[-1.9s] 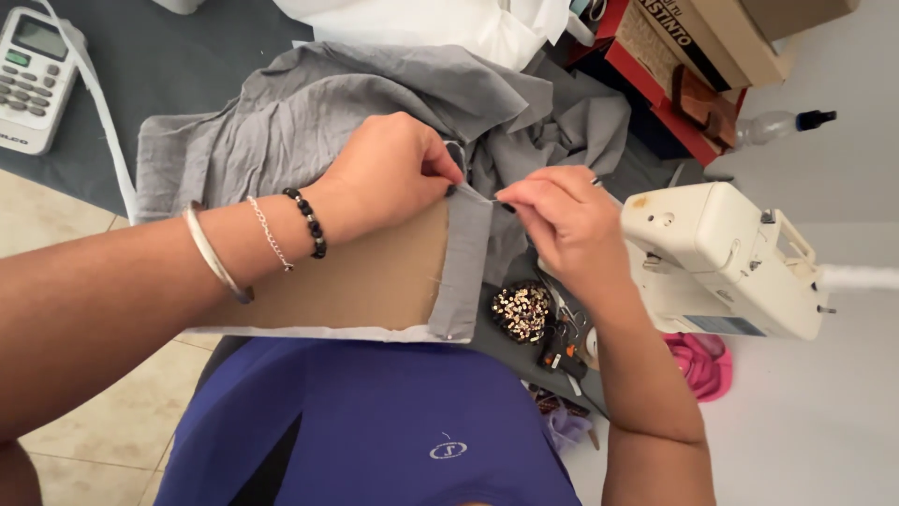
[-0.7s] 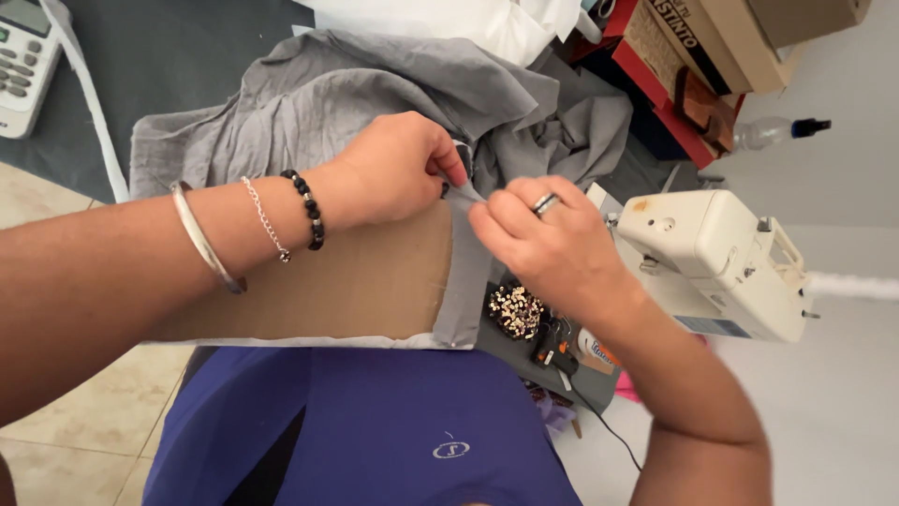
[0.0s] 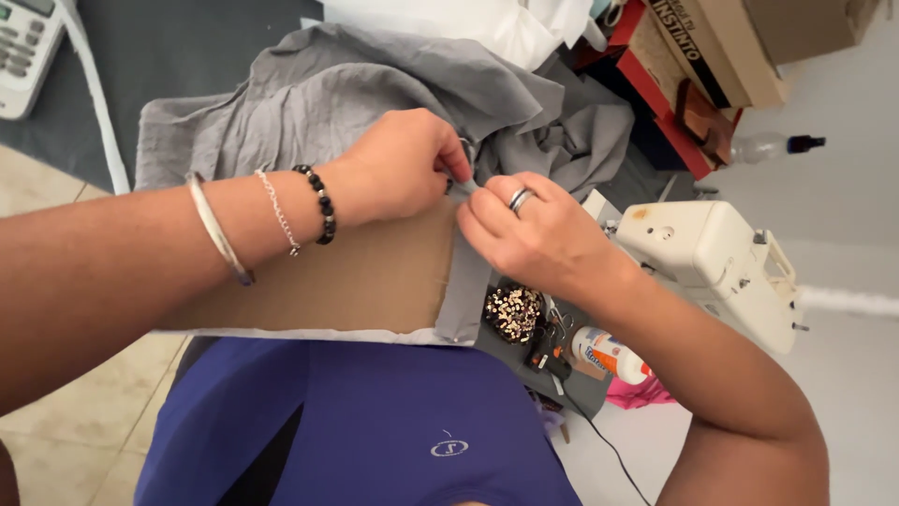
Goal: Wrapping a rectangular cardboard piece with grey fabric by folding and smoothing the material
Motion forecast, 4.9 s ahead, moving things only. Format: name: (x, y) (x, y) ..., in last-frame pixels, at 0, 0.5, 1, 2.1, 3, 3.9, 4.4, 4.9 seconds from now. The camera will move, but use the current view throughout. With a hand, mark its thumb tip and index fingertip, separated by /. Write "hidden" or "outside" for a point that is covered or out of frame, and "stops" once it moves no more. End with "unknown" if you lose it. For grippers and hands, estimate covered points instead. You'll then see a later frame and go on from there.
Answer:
grey fabric: (372, 87) (380, 86) (408, 86) (368, 104) (372, 136) (501, 207) (483, 208) (496, 226)
rectangular cardboard piece: (362, 270) (364, 271) (368, 264) (330, 286) (358, 268) (430, 319) (448, 332) (322, 355)
left hand: (445, 174)/(463, 179) (447, 176)/(468, 178) (451, 170)/(470, 173) (157, 315)/(124, 239) (212, 321)/(197, 225) (354, 299)/(367, 274) (415, 304)/(428, 294) (478, 313)/(478, 321)
right hand: (472, 207)/(473, 213) (479, 210)/(474, 210) (502, 224)/(486, 208) (401, 174)/(324, 172) (535, 131)/(507, 118) (612, 265)/(616, 265) (576, 294)/(579, 299) (489, 326)/(492, 297)

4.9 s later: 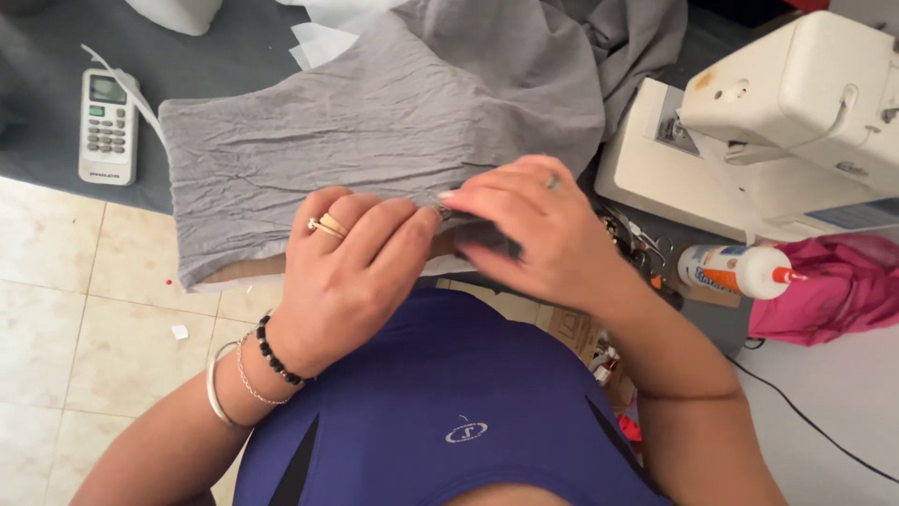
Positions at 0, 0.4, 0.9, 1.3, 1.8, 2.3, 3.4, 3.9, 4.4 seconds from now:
grey fabric: (421, 119) (414, 129) (411, 137) (403, 141) (412, 144) (424, 122) (409, 134) (425, 133) (432, 126)
rectangular cardboard piece: (260, 267) (421, 248) (353, 262) (380, 265) (417, 264) (408, 247) (391, 255) (263, 265) (265, 267)
left hand: (417, 209)/(426, 220) (382, 224)/(392, 226) (253, 260)/(268, 247) (241, 268)/(259, 276) (304, 269)/(314, 269) (332, 250)/(345, 252) (324, 254)/(332, 245) (426, 247)/(432, 241) (430, 242)/(432, 231)
right hand: (470, 232)/(454, 198) (505, 203)/(508, 211) (528, 232)/(533, 227) (514, 234)/(530, 222) (547, 243)/(538, 241) (498, 242)/(485, 226) (493, 228)/(491, 227) (508, 231)/(511, 231) (534, 212)/(522, 207)

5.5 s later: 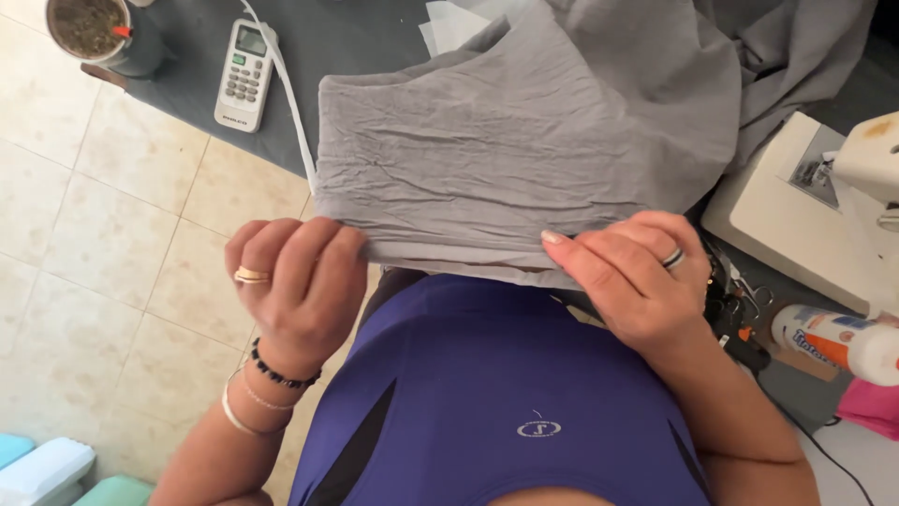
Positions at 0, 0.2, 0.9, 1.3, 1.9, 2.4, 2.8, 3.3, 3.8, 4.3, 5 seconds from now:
grey fabric: (548, 141) (543, 143) (553, 156) (565, 155) (559, 163) (559, 167) (574, 162) (569, 159) (557, 159) (544, 162) (546, 163)
rectangular cardboard piece: (492, 267) (496, 272) (536, 273) (382, 257) (382, 260) (410, 261) (410, 264) (407, 265) (398, 262) (386, 259) hidden
left hand: (362, 234)/(362, 236) (359, 244)/(366, 253) (470, 251)/(485, 242) (516, 261)/(528, 257) (514, 270)/(523, 271) (572, 273)/(591, 269) (592, 284)/(609, 275) (580, 285)/(594, 277) (570, 290)/(585, 277) (564, 290)/(583, 275) (576, 296)/(593, 283)
right hand: (564, 242)/(555, 241) (579, 243)/(570, 243) (631, 280)/(623, 278) (647, 267)/(639, 269) (665, 294)/(649, 290) (656, 299)/(643, 292) (647, 286)/(650, 298) (590, 297)/(606, 289) (582, 295)/(587, 292) (613, 313)/(606, 307) (596, 338)/(584, 320)

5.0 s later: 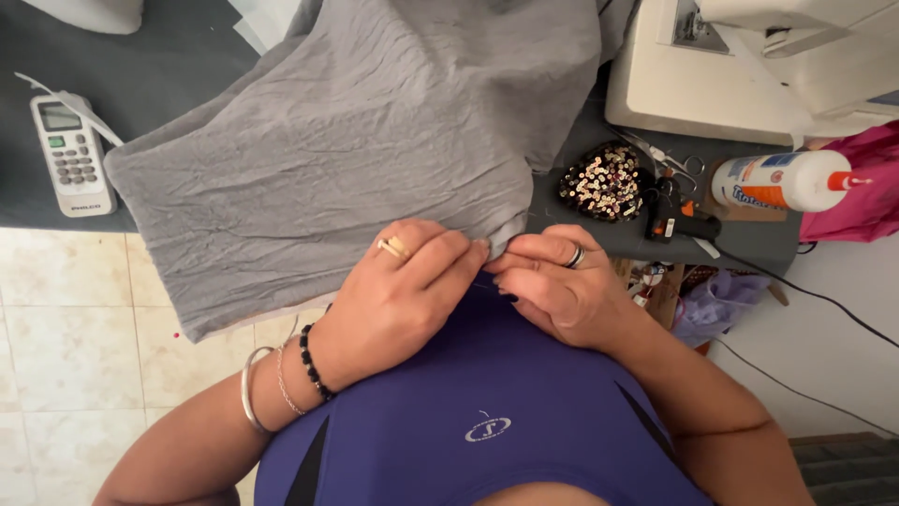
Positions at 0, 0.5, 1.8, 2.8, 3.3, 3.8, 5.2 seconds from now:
grey fabric: (386, 141) (397, 138) (427, 125) (409, 130) (398, 133) stops
left hand: (468, 267)/(481, 246) (467, 252)/(488, 235) (477, 244)/(500, 237) (478, 255)/(511, 236) (478, 257)/(508, 236) (474, 258)/(507, 234) (468, 261)/(502, 238)
right hand: (513, 295)/(499, 280) (567, 239)/(575, 240) (531, 212)/(528, 207) (587, 217)/(588, 205) (539, 239)/(540, 237) (523, 246)/(525, 246) (519, 242)/(525, 239)

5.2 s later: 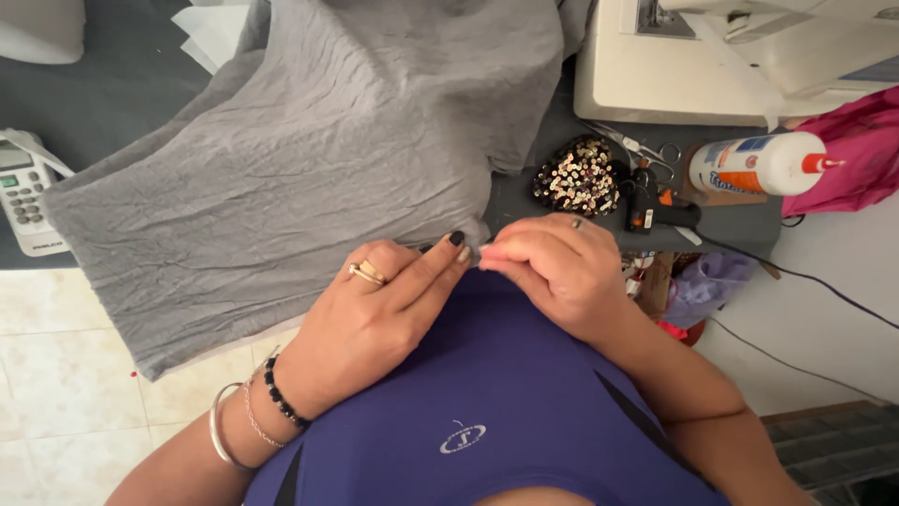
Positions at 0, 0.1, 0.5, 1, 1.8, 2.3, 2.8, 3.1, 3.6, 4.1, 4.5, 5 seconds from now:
grey fabric: (351, 155) (349, 155) (351, 156) (361, 144) (403, 139) (455, 124) (456, 126) (467, 111) (465, 106) (386, 114) (383, 123) (390, 121)
left hand: (432, 281)/(465, 255) (429, 280)/(465, 256) (431, 279)/(468, 256) (434, 283)/(466, 257) (472, 272)/(474, 261) (474, 267)/(475, 255) (473, 269)/(481, 260) (471, 271)/(479, 265) (469, 274)/(481, 268) (264, 190)/(247, 125) (324, 226)/(306, 113) (426, 277)/(427, 253)
right hand: (483, 257)/(489, 254) (489, 253)/(494, 252) (483, 256)/(495, 251) (473, 262)/(486, 254) (483, 226)/(487, 221) (518, 210)/(518, 209) (524, 236)/(522, 222) (527, 244)/(532, 241) (520, 255)/(519, 240) (480, 218)/(487, 196) (513, 258)/(521, 235) (479, 243)/(494, 233)

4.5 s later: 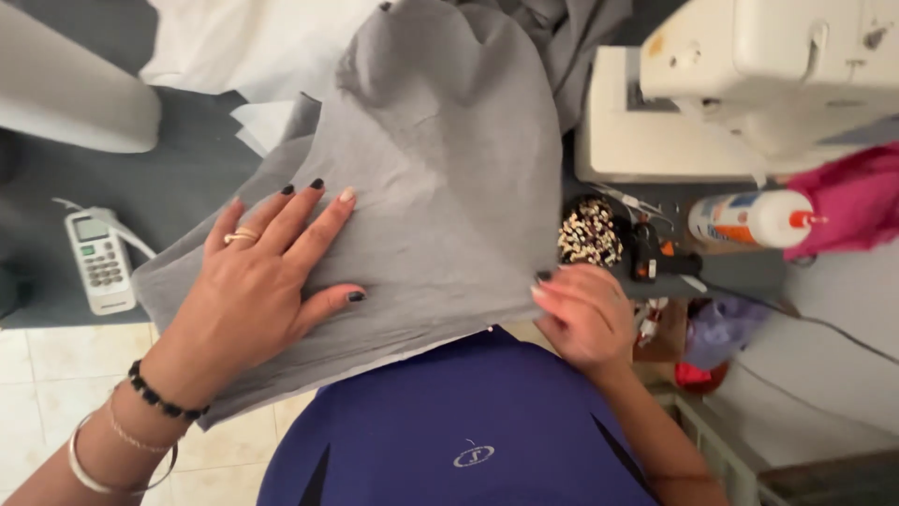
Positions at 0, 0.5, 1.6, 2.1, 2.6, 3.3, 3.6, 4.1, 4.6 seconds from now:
grey fabric: (407, 204) (414, 203) (320, 249) (273, 251) (232, 275) (238, 261) (269, 251) (286, 243) (350, 217)
left hand: (357, 292)/(345, 200) (446, 338)/(447, 316) (262, 409)/(267, 398) (222, 393)/(235, 401) (196, 404)/(223, 404) (187, 430)/(188, 424) (178, 438)/(173, 449) (248, 423)/(254, 407) (328, 345)/(314, 262)
right hand: (523, 315)/(530, 294) (492, 301)/(505, 293) (531, 322)/(537, 296) (334, 370)/(324, 352) (334, 359)/(330, 354) (354, 365)/(324, 370) (347, 363)/(316, 373) (387, 358)/(371, 360) (424, 252)/(378, 181)

